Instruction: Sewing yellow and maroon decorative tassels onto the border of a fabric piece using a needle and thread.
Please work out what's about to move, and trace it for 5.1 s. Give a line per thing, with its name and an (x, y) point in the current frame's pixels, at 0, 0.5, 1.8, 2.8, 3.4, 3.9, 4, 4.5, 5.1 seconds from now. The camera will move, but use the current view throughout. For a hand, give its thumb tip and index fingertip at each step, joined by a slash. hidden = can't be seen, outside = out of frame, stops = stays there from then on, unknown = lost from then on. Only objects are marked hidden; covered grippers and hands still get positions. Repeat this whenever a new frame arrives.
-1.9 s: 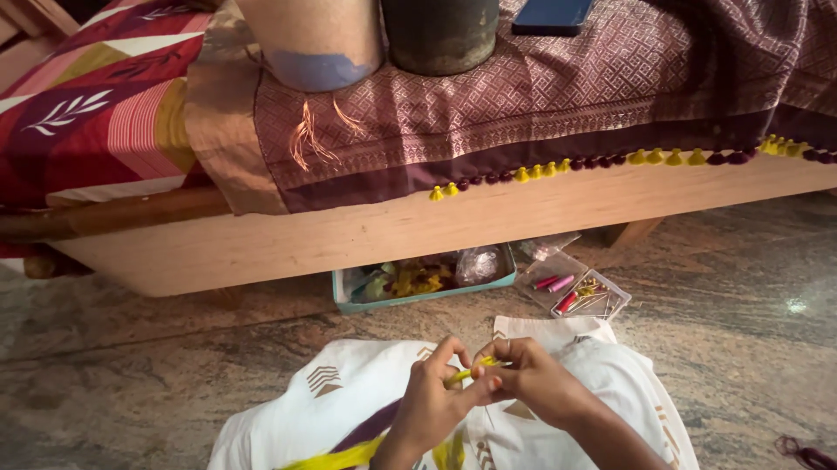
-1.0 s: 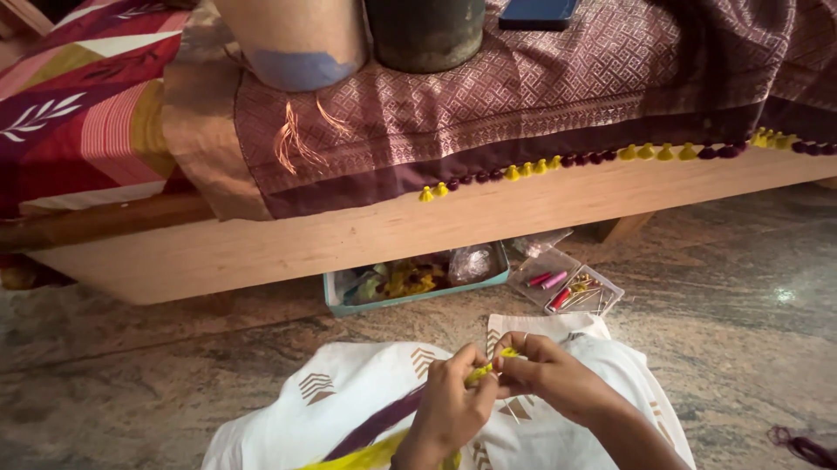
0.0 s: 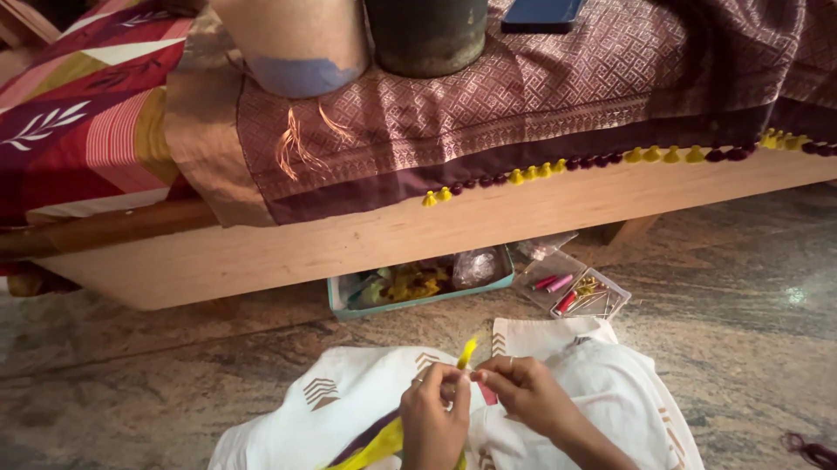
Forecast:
yellow thread bundle: (466, 355) (377, 445) (361, 437) (476, 258) (531, 239) (535, 310) (547, 322) (562, 312) (622, 287)
long sewing needle: (471, 372) hidden hidden hidden (541, 132) (554, 251) (552, 253) (558, 225) (650, 219)
left hand: (461, 375)/(455, 376) (450, 381)/(458, 380) (448, 335)/(444, 337) (436, 351)/(441, 346) (509, 298)/(524, 288) (522, 271)/(535, 263) (530, 274)/(542, 267) (550, 271)/(537, 265) (642, 242)/(651, 234)
right hand: (485, 377)/(476, 382) (475, 395)/(470, 387) (472, 347)/(472, 342) (555, 211)/(569, 234) (546, 142)/(582, 154) (551, 252)/(549, 247) (557, 257)/(555, 248) (549, 234)/(548, 232) (640, 320)/(644, 301)

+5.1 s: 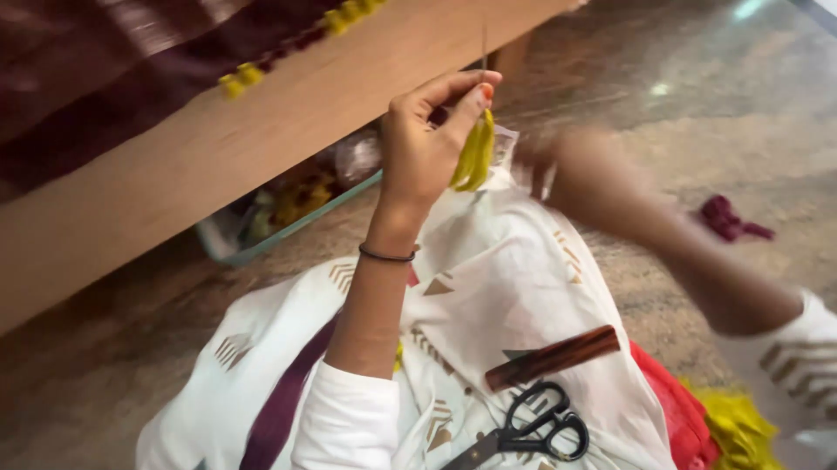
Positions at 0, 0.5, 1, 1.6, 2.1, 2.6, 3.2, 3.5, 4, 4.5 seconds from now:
yellow thread bundle: (476, 154) (558, 217) (521, 267) (515, 273) (507, 270) (502, 268) (507, 277) (514, 277) (515, 270) (505, 275)
long sewing needle: (484, 59) hidden hidden hidden (456, 307) (443, 320) hidden hidden hidden (448, 331)
brown comb: (552, 359) (577, 343) (576, 237) (548, 257) (568, 237) (606, 198) (605, 198) (594, 213) (560, 225) (538, 263)
left hand: (482, 93)/(491, 79) (505, 275)/(511, 272) (470, 326)/(478, 326) (471, 330)/(475, 331) (456, 317)/(463, 318) (443, 328)/(451, 323) (440, 329)/(446, 322) (452, 330)/(456, 322) (474, 322)/(476, 308) (460, 318)/(460, 304)
right hand: (511, 184)/(512, 161) (572, 362)/(565, 356) (578, 238)/(577, 234) (562, 247)/(544, 213) (538, 264)/(527, 246) (588, 203)/(586, 196) (582, 210)/(588, 217) (588, 213)/(591, 213) (558, 234)/(561, 237) (565, 249)/(551, 230)

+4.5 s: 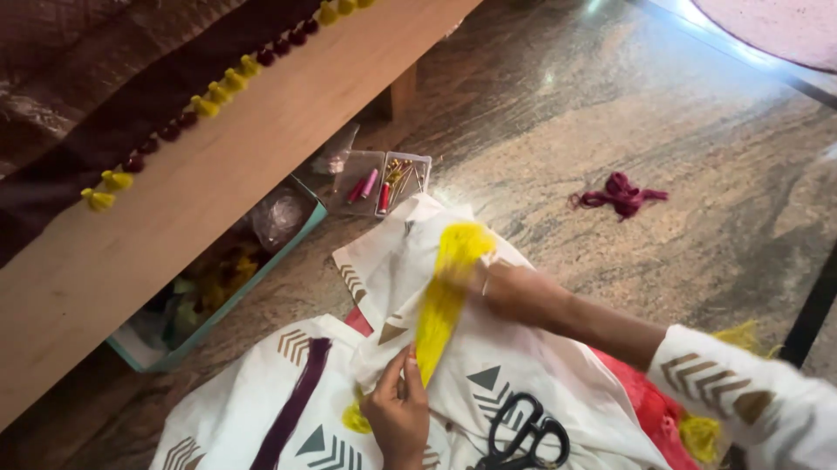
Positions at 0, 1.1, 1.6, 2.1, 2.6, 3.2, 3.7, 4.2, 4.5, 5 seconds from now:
yellow thread bundle: (445, 298) (430, 304) (434, 299) (434, 298) (436, 303) (442, 309) (437, 312) (501, 217) (496, 221) (447, 287)
long sewing needle: (400, 372) (391, 368) (384, 362) (390, 375) (386, 379) (395, 387) (390, 390) (419, 135) (404, 234) (390, 329)
brown comb: (471, 279) (460, 251) (489, 223) (475, 268) (489, 233) (506, 204) (532, 195) (584, 173) (596, 184) (518, 230)
left hand: (409, 355)/(407, 339) (396, 366)/(393, 353) (390, 366)/(384, 349) (392, 366)/(386, 352) (393, 380)/(384, 367) (401, 386)/(393, 373) (396, 381)/(388, 369) (453, 172)/(468, 148) (419, 235)/(431, 227) (394, 342)/(403, 335)
right hand: (497, 256)/(481, 240) (465, 242)/(449, 213) (476, 261)/(462, 247) (487, 267)/(484, 264) (481, 252)/(477, 238) (496, 245)/(492, 231) (529, 205)/(522, 196) (569, 178)/(567, 190) (576, 189)/(582, 178) (506, 250)/(505, 251)

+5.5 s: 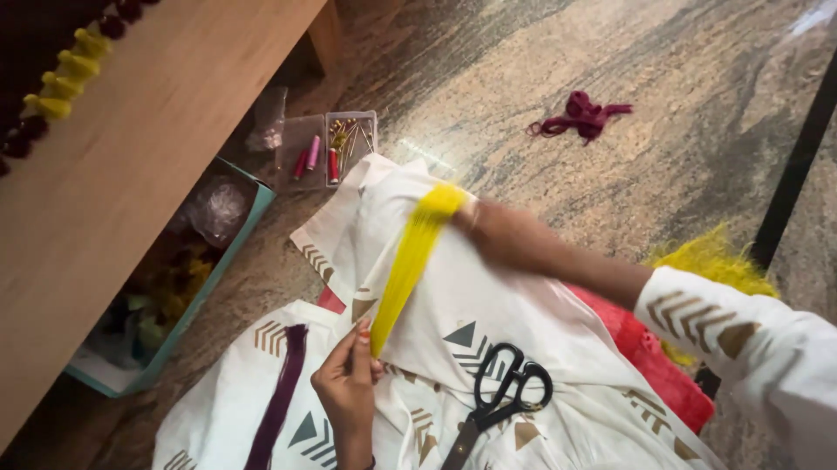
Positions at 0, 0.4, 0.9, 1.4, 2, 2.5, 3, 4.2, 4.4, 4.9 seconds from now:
yellow thread bundle: (411, 261) (411, 263) (407, 271) (392, 264) (159, 357) (119, 349) (82, 357) (88, 357) (108, 374) (97, 360)
long sewing needle: (359, 317) (355, 324) (349, 332) (280, 309) (22, 312) outside outside outside stops
brown comb: (466, 222) (452, 230) (485, 165) hidden hidden hidden hidden hidden hidden hidden
left hand: (362, 333)/(364, 317) (370, 340)/(366, 321) (360, 347)/(359, 333) (283, 332)/(287, 320) outside outside outside outside outside outside
right hand: (458, 221)/(461, 210) (460, 244)/(446, 233) (491, 172)/(498, 180) (299, 318)/(294, 316) (69, 330)/(65, 327) (21, 316)/(7, 308) outside (8, 332)/outside (8, 336)/outside (8, 332)/(0, 320)

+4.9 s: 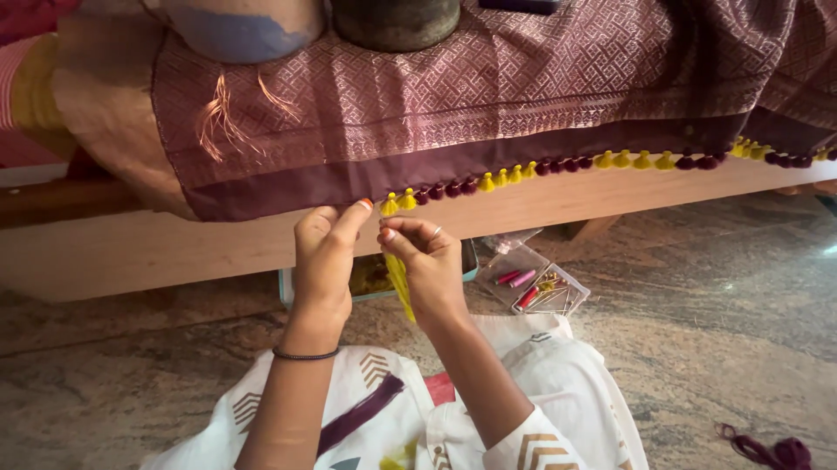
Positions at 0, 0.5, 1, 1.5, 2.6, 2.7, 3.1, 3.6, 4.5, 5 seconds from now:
yellow thread bundle: (399, 282) (382, 287) (404, 249) (424, 274) (423, 246) (418, 252) (413, 272) (417, 264) (412, 155) (400, 103)
long sewing needle: (379, 219) (379, 194) hidden hidden (407, 170) (407, 171) (409, 166) (416, 114) (432, 5) hidden
left hand: (362, 206)/(353, 231) (372, 206)/(368, 227) (382, 210)/(382, 215) (402, 196)/(401, 185) (399, 197)/(415, 197) (399, 196)/(418, 195) (400, 197)/(414, 199) (399, 186)/(410, 183) (406, 196)/(420, 191) (376, 196)/(410, 202)
right hand: (387, 234)/(386, 225) (389, 221)/(411, 208) (387, 187)/(391, 183) (407, 168)/(410, 167) (417, 137)/(418, 135) (418, 139)/(419, 132) (417, 134)/(419, 132) (398, 168)/(391, 162) outside unknown

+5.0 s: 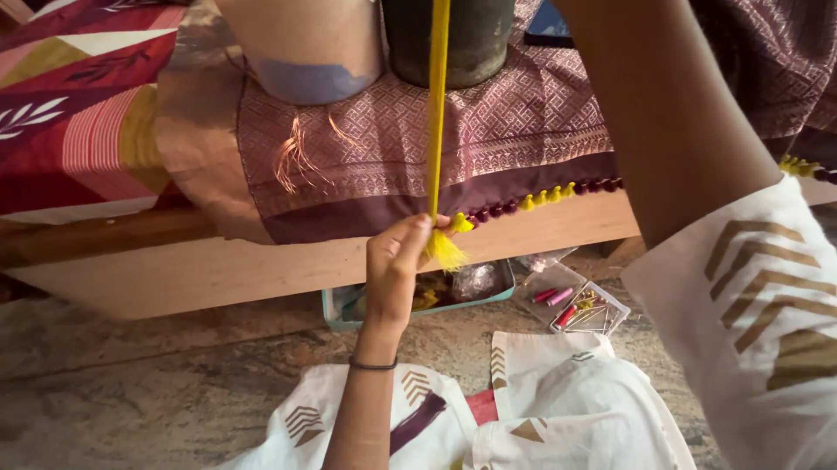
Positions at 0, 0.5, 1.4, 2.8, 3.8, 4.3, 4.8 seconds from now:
yellow thread bundle: (435, 131) (443, 151) (426, 295) (426, 265) (434, 265) (433, 272) (439, 276)
brown comb: hidden hidden hidden hidden (484, 241) (491, 221) (512, 254)
left hand: (413, 219)/(444, 224) (428, 238)/(414, 217) (409, 237)/(392, 248) (415, 220)/(410, 247) (417, 221)/(428, 222) (417, 226)/(428, 231) (418, 226)/(431, 233)

